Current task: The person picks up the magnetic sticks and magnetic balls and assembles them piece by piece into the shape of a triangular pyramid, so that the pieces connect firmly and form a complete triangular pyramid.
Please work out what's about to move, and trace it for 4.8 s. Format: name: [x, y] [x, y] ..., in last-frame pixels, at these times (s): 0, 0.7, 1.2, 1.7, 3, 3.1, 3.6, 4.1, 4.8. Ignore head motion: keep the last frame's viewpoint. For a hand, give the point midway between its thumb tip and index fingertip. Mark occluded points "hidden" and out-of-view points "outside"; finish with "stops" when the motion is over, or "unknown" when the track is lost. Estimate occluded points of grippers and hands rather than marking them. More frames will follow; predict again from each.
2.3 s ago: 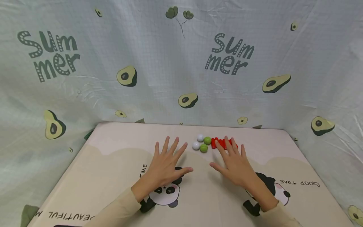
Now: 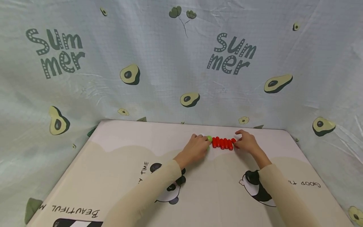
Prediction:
green magnetic ball: [208, 147] [208, 147] [202, 152] [190, 161] [182, 171] [182, 171] [183, 175] stops
red magnetic stick: [234, 141] [236, 141] [225, 149] [213, 160] [198, 175] [198, 176] stops
left hand: [205, 146] [207, 147] [202, 152] [190, 160] [182, 170] [181, 171] [182, 172] [181, 175] [182, 176]
right hand: [233, 138] [233, 139] [221, 145] [209, 158] [195, 177] stops

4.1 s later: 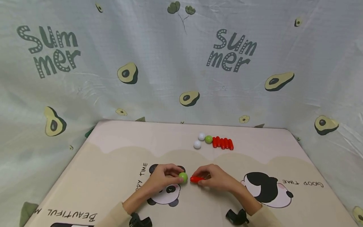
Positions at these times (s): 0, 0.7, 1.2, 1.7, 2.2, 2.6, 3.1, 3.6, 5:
green magnetic ball: [209, 139] [209, 139] [209, 139] [209, 139] [209, 139] [209, 139] [208, 140] [208, 140] [209, 149]
right hand: [193, 180] [193, 179] [193, 179] [195, 179] [200, 169] [203, 151] [206, 136] [204, 137] [206, 150]

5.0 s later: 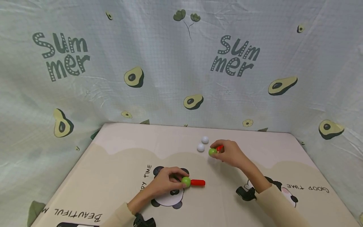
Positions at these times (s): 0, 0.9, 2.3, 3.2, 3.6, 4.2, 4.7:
green magnetic ball: [213, 152] [210, 174] [209, 183] stops
right hand: [209, 153] [207, 174] [205, 183] [204, 182] [205, 181] [209, 173] [222, 153]

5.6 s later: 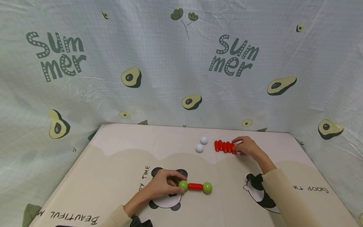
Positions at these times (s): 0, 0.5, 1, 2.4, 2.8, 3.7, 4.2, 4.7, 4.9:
red magnetic stick: [233, 149] [234, 149] [236, 148] [218, 162] [209, 167] [203, 173] stops
right hand: [231, 146] [231, 146] [233, 145] [214, 159] [205, 164] [200, 170] [200, 173] stops

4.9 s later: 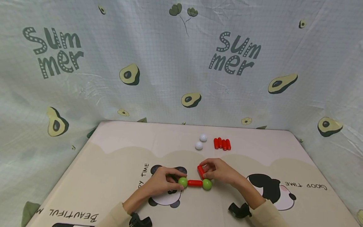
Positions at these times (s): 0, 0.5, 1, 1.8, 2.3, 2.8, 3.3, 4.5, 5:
white magnetic ball: [199, 146] [199, 146] [199, 146] [199, 146] [199, 146] [199, 146] [198, 145] [200, 149] [198, 154]
right hand: [199, 171] [199, 171] [199, 170] [202, 161] [204, 145] [201, 139] [196, 144] [196, 147] [194, 152]

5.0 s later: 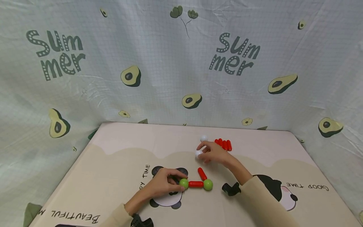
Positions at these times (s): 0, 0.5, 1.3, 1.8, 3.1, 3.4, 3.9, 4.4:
white magnetic ball: [199, 154] [197, 162] stops
right hand: [195, 153] [192, 162] [192, 165] [192, 164] [190, 164] [192, 165] [193, 165] [196, 161]

